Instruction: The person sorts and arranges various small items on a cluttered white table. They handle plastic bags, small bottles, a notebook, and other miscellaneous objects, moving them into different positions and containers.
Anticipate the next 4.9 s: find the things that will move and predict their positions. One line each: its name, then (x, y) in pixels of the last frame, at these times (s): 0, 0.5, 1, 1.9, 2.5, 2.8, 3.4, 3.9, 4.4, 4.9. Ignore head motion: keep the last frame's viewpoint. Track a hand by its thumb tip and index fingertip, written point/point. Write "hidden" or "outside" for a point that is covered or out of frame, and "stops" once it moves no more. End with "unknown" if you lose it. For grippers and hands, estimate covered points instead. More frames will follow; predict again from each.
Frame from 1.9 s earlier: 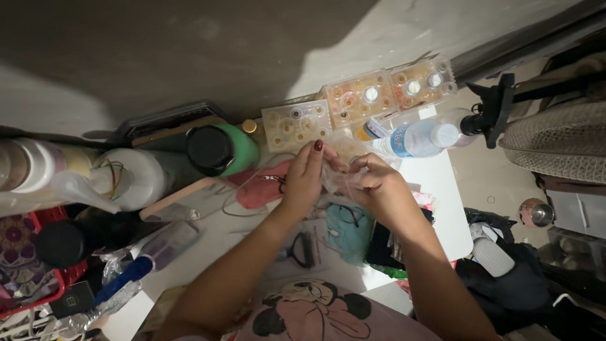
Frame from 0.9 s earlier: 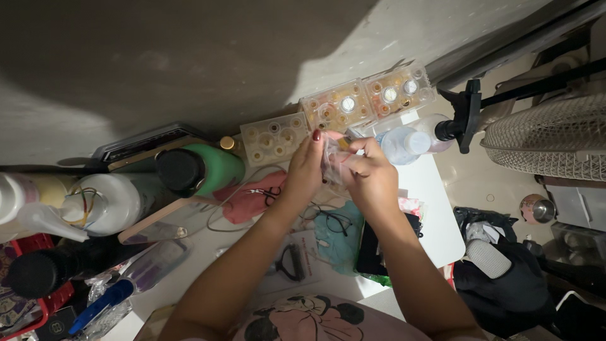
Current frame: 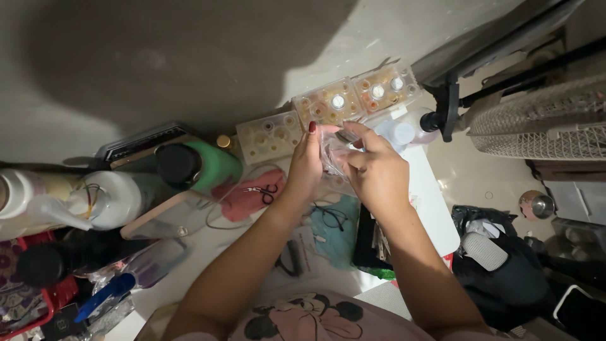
small clear zip bag: (333, 154) (333, 150) (330, 142) (329, 141) (317, 152) (290, 179) (274, 194) stops
thin metal manicure tool: (347, 138) hidden hidden hidden hidden hidden hidden (382, 58) stops
left hand: (310, 126)/(337, 130) (303, 123)/(328, 124) (299, 121)/(321, 119) (296, 121)/(318, 119) (288, 128)/(305, 128) (268, 161)/(283, 159) (257, 185)/(267, 179) (251, 188)/(264, 183) stops
right hand: (339, 161)/(342, 158) (436, 105)/(447, 102) (424, 85)/(421, 77) (417, 92)/(418, 82) (418, 79)/(421, 70) (383, 84)/(387, 76) (305, 136)/(304, 132) (311, 139)/(303, 131) (313, 126)/(299, 127) (316, 126)/(297, 128)

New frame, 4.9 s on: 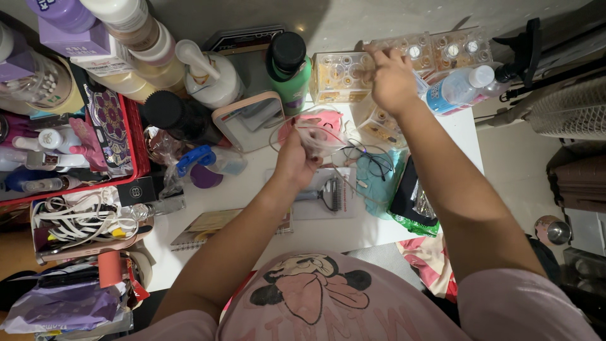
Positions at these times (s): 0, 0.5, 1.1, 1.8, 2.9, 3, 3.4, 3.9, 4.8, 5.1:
small clear zip bag: (319, 137) (322, 138) (334, 134) (327, 168) (253, 213) (255, 210) (265, 213) (316, 202) hidden hidden
clear acrylic organizer box: (378, 122) (378, 122) (378, 122) (378, 122) (378, 122) (378, 122) (378, 122) (378, 122) (379, 139) (380, 137)
left hand: (299, 126)/(316, 126) (301, 128)/(315, 129) (305, 118)/(319, 119) (315, 175)/(318, 167) (231, 208)/(233, 201) (235, 208)/(236, 202) (257, 208)/(255, 205) (307, 203)/(306, 201) (349, 130)/(346, 117) (347, 126)/(348, 106)
right hand: (378, 79)/(358, 78) (381, 85)/(376, 84) (344, 150)/(350, 121) (351, 164)/(350, 155) (275, 210)/(273, 206) (276, 206)/(274, 203) (279, 214)/(280, 206) (324, 204)/(324, 198) (378, 161)/(395, 117) (382, 162)/(395, 117)

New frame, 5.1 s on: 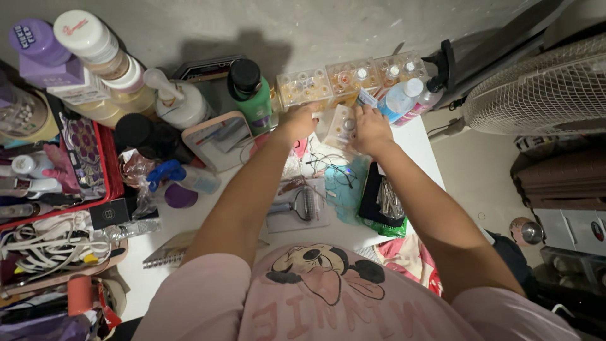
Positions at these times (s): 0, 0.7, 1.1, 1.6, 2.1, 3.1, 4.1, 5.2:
clear acrylic organizer box: (347, 128) (323, 65) (325, 63) (317, 75) stops
water bottle with blue label: (399, 100) (399, 100) (399, 100) (378, 108) (388, 121) (359, 129) stops
tube with orange cap: (366, 99) (366, 99) (366, 99) (354, 100) (345, 115) outside outside outside
jar with purple lid: (181, 195) (181, 195) (181, 195) (181, 195) (181, 195) (181, 195) (181, 195) (191, 205)
left hand: (316, 122)/(316, 105) (313, 114)/(310, 102) (313, 113)/(310, 105) (346, 116)/(353, 89) (344, 108)/(344, 104) outside outside outside
right hand: (350, 149)/(357, 108) (342, 82)/(316, 41) (345, 71)/(331, 37) (384, 107)/(387, 85) (390, 116)/(397, 101) (161, 203)/(133, 175) (107, 255)/(78, 236) (191, 223)/(200, 190)

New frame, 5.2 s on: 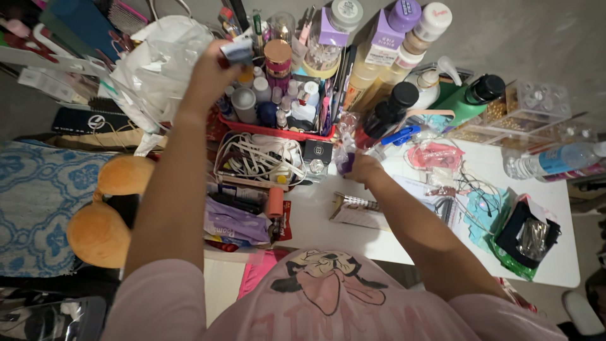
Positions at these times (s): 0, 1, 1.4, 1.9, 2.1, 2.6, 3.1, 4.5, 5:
tube with orange cap: (241, 59) (238, 64) (240, 61) (306, 61) (303, 64) (309, 63) (320, 58) hidden hidden
jar with purple lid: (349, 163) (352, 152) (352, 152) (353, 153) (354, 153) (350, 152) stops
left hand: (244, 68)/(236, 50) (243, 72)/(242, 52) (241, 60)/(244, 51) (311, 60)/(317, 45) (306, 64)/(312, 47) (304, 63)/(315, 48) (315, 71)/(324, 38) (302, 61)/(306, 61) (296, 65)/(304, 68)
right hand: (345, 176)/(359, 155) (354, 171)/(366, 142) (354, 172)/(364, 141) (354, 173)/(363, 139) (354, 174)/(364, 142) (352, 172)/(360, 136) (350, 170)/(360, 137) (346, 172)/(357, 132) (347, 171)/(357, 132)

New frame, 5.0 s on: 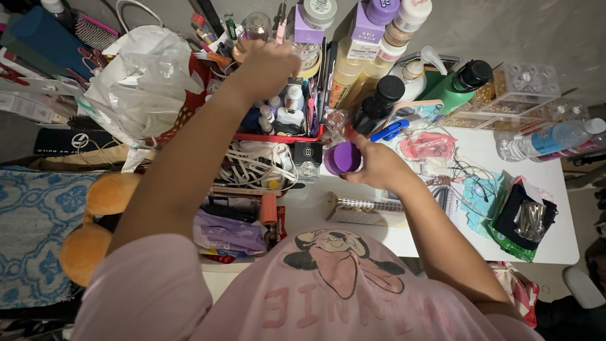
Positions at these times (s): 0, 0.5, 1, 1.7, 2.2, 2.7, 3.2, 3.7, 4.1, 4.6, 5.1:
jar with purple lid: (343, 158) (344, 151) (361, 105) (346, 19) (340, 17) (332, 15) (324, 12) stops
purple box with white jar on top: (314, 19) (314, 19) (341, 14) outside outside outside outside outside outside outside hidden
spiral desk calendar: (366, 210) (366, 210) (366, 210) (366, 210) (366, 210) (366, 210) (366, 210) (368, 197) (389, 201) (473, 166) (601, 111)
pink pouch: (427, 145) (427, 145) (427, 145) (427, 145) (427, 145) (427, 145) (427, 145) (427, 145) (427, 145) (427, 145) (450, 139)
left hand: (283, 73)/(291, 76) (306, 85)/(314, 68) (345, 37)/outside (330, 9)/outside (329, 11)/outside (313, 23)/outside (336, 99)/(338, 60) (385, 183)/(381, 168) (387, 194)/(395, 171) (490, 131)/(514, 79) (459, 147)/(454, 137)
right hand: (345, 180)/(351, 138) (347, 172)/(354, 135) (358, 128)/(373, 93) (345, 48)/(361, 17) (334, 37)/outside (334, 11)/outside (363, 161)/(360, 141) (394, 202)/(394, 192) (423, 205)/(423, 188) unknown

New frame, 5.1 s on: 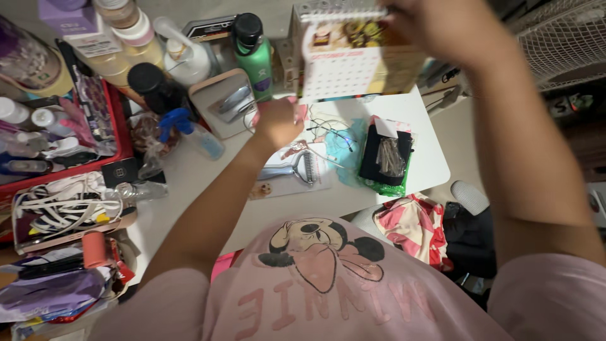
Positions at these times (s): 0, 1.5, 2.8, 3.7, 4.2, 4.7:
spiral desk calendar: (358, 55) (323, 89) (343, 95) stops
white charging cable: hidden (251, 152) (245, 162) (321, 147) (324, 148) (325, 117)
pink pouch: (289, 115) (278, 133) (283, 148) stops
black-framed eyeglasses: (331, 134) (344, 143) (338, 156) stops
packaged pet grooming comb: (291, 171) (303, 206) (299, 218) stops
left hand: (305, 117)/(299, 108) (321, 150)/(323, 132) (306, 143)/(299, 126) (276, 171)/(277, 155) (277, 176)/(280, 161) (315, 196)/(319, 151)
right hand: (390, 21)/(387, 6) (340, 71)/(329, 62) (364, 157)/(366, 140) (335, 184)/(339, 173) (341, 154)/(342, 155) (354, 105)/(340, 91)

